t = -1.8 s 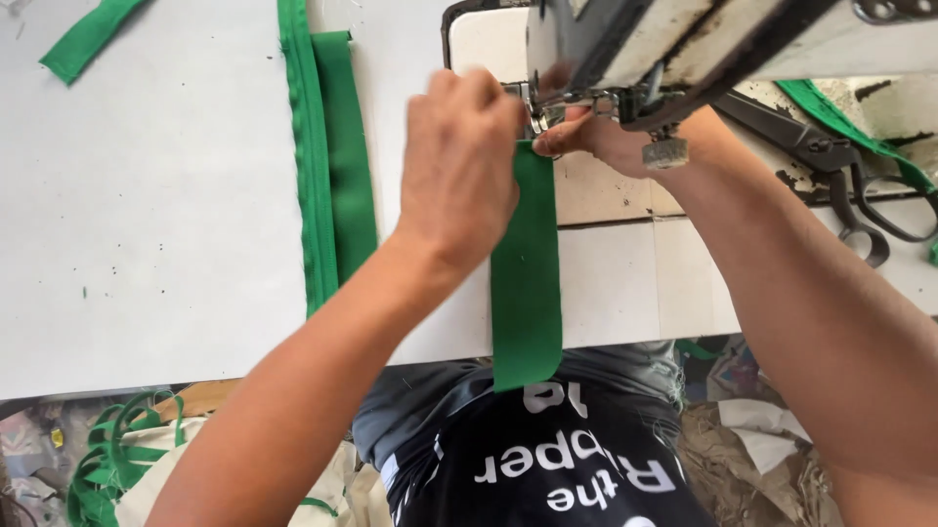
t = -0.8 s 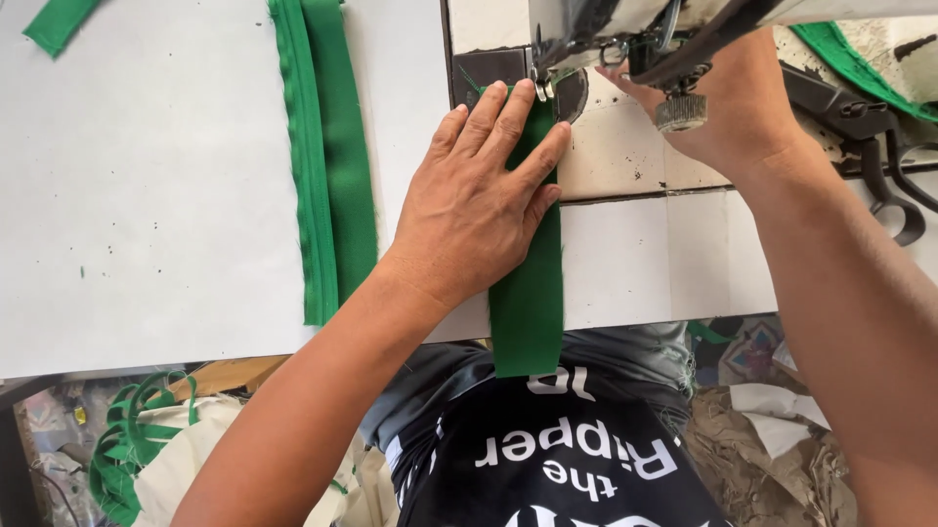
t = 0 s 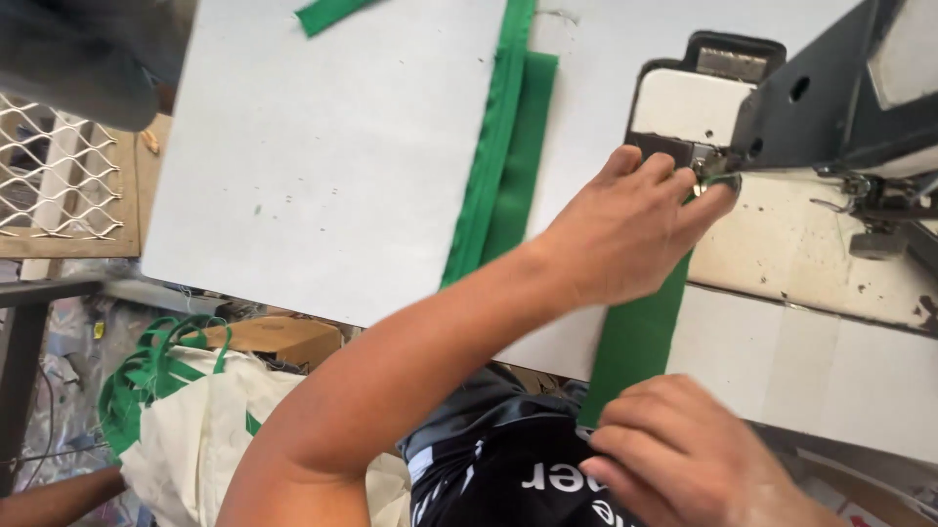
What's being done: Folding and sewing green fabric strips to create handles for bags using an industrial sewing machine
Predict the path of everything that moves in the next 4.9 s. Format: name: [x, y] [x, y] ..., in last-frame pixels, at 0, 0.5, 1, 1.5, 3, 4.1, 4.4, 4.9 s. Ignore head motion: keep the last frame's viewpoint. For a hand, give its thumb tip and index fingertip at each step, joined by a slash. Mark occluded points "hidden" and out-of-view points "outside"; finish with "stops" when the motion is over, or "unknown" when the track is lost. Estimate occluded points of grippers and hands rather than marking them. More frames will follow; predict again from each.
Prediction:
plain green fabric strip: [645, 310] [651, 291] [651, 291] [651, 291] [653, 388] [659, 396] stops
green fabric strip with zipper tape: [503, 168] [496, 217] [512, 329] [591, 323] [634, 306] [635, 312] stops
left hand: [662, 214]/[715, 199] [496, 107]/[482, 109] [537, 253]/[550, 223] [637, 261]/[638, 272] [680, 183]/[670, 180] [709, 224]/[688, 189] [690, 217]/[701, 188] [697, 225]/[689, 194]
right hand: [585, 464]/[595, 439] [488, 186]/[502, 143] [517, 298]/[554, 277] [589, 286]/[638, 299] [684, 323]/[674, 310] [669, 335]/[668, 316] stops

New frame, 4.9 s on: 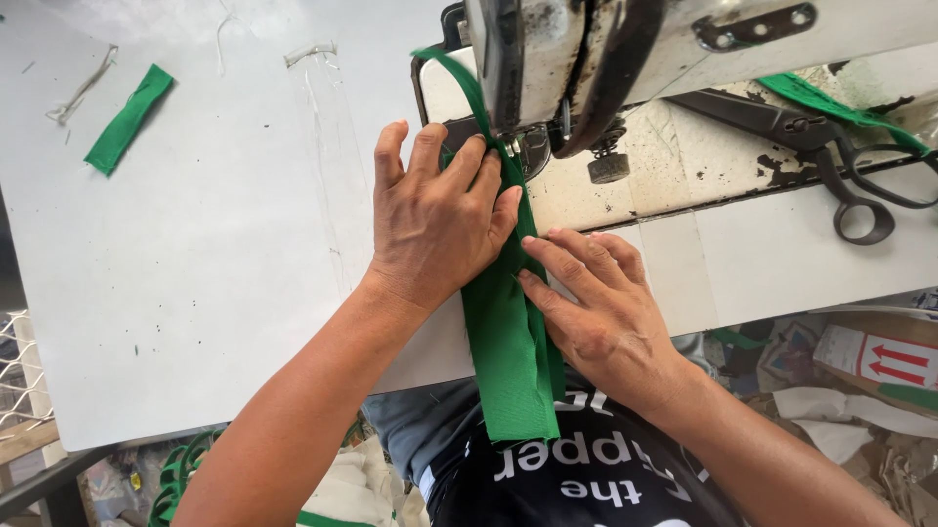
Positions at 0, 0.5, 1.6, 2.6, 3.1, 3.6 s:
plain green fabric strip: [554, 356] [556, 359] [553, 346] [541, 306] [544, 290] [543, 283]
green fabric strip with zipper tape: [501, 293] [505, 307] [510, 317] [513, 316] [505, 285] [504, 282]
left hand: [511, 184]/[494, 158] [510, 193]/[492, 159] [516, 205]/[502, 163] [519, 236]/[506, 190] [519, 193]/[501, 149] [517, 189]/[499, 151]
right hand: [536, 292]/[524, 276] [541, 291]/[525, 289] [540, 301]/[546, 309] [549, 227]/[514, 194] [543, 205]/[520, 154] [538, 211]/[519, 154]

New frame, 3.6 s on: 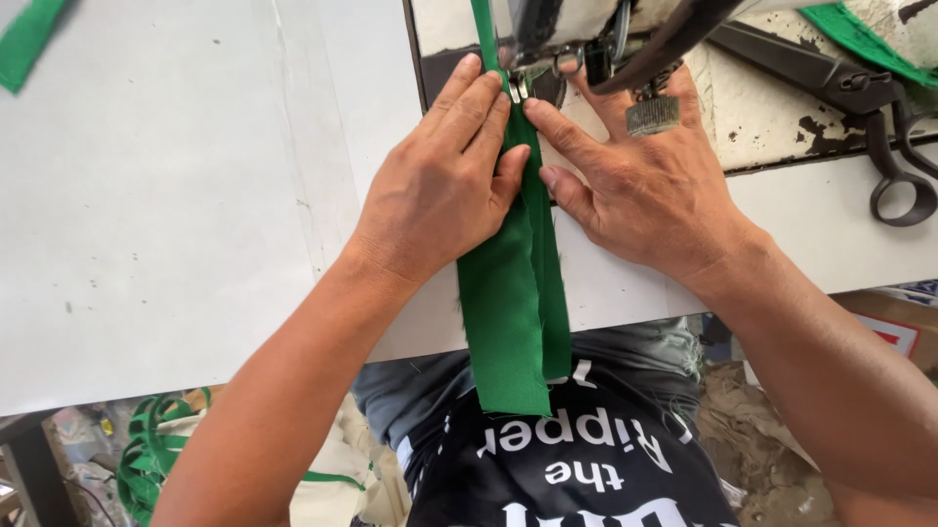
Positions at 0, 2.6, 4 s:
left hand: [525, 144]/[507, 94] [520, 136]/[511, 85] [555, 393]/[553, 383]
right hand: [547, 170]/[530, 100] [888, 239]/[915, 223] [576, 373]/[563, 378]

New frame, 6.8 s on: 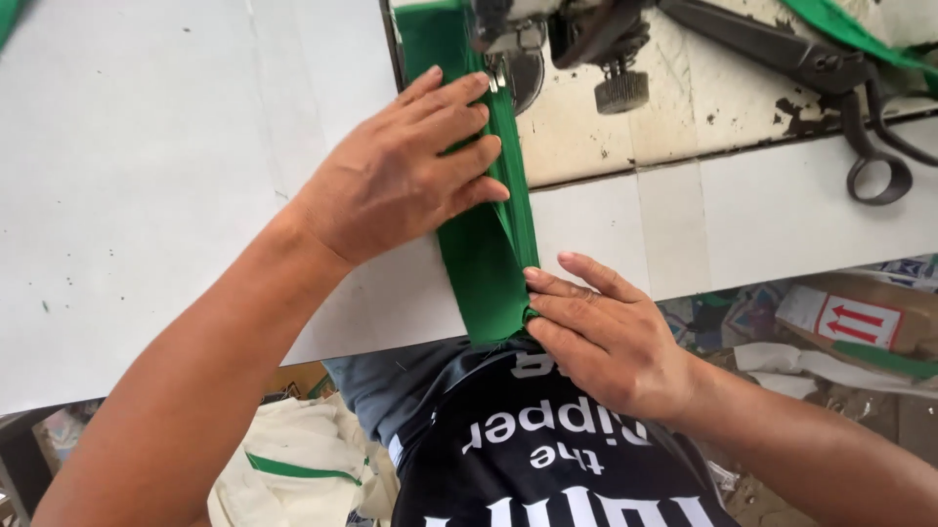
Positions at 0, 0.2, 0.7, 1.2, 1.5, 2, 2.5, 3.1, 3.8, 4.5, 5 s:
green fabric strip with zipper tape: [481, 198] [480, 183] [462, 126] [449, 106] [453, 97] [458, 98] [443, 39] [443, 40] [444, 29] [443, 22] [446, 12]
left hand: [511, 194]/[491, 160] [505, 189]/[490, 149] [492, 96]/[459, 62] [488, 195]/[479, 198] [490, 169]/[481, 190] [491, 185]/[493, 187] [471, 127]/[489, 115] [478, 162]/[459, 175] [461, 114]/[456, 124] [485, 138]/[461, 157] [472, 141]/[463, 155]
right hand: [543, 336]/[541, 337] [540, 328]/[537, 330] [518, 233]/[517, 238] [523, 241]/[518, 244] [533, 239]/[521, 247] [536, 235]/[529, 249] [513, 160]/[510, 180] [500, 228]/[512, 190] [499, 230]/[508, 183] [507, 237]/[511, 187] [510, 232]/[516, 193]

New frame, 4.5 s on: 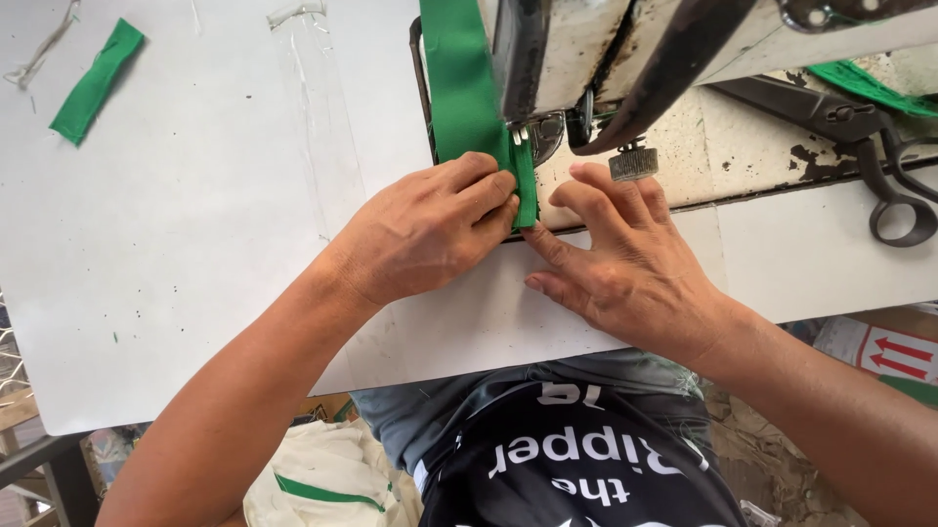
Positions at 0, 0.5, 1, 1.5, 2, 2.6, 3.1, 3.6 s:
green fabric strip with zipper tape: [469, 91] [472, 82] [469, 82] [473, 87] [461, 66] [460, 67] [460, 77] [459, 85]
left hand: [507, 192]/[485, 208] [495, 195]/[487, 206] [497, 197]/[519, 190] [507, 205]/[503, 199] [495, 166]/[499, 158] [467, 189]/[495, 167] [478, 199]/[509, 162] [480, 202]/[509, 164]
right hand: [529, 279]/[531, 233] [532, 274]/[537, 238] [531, 269]/[536, 231] [530, 275]/[538, 229] [521, 265]/[525, 181] [516, 272]/[532, 192] [514, 274]/[526, 188] [508, 271]/[524, 190]

